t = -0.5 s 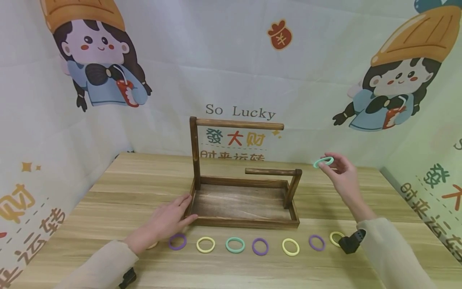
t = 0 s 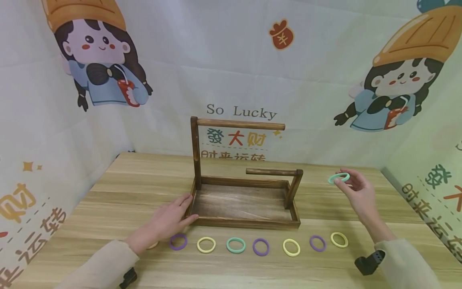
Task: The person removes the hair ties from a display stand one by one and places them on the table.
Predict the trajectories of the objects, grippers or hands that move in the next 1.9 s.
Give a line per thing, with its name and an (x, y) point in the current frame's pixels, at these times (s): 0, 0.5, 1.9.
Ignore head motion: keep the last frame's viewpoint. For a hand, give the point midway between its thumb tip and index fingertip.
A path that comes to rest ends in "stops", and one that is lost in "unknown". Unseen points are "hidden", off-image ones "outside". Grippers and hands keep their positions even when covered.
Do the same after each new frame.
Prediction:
mint green hair tie: (339, 178) (357, 195) (361, 234)
right hand: (324, 173) (342, 189) (346, 224)

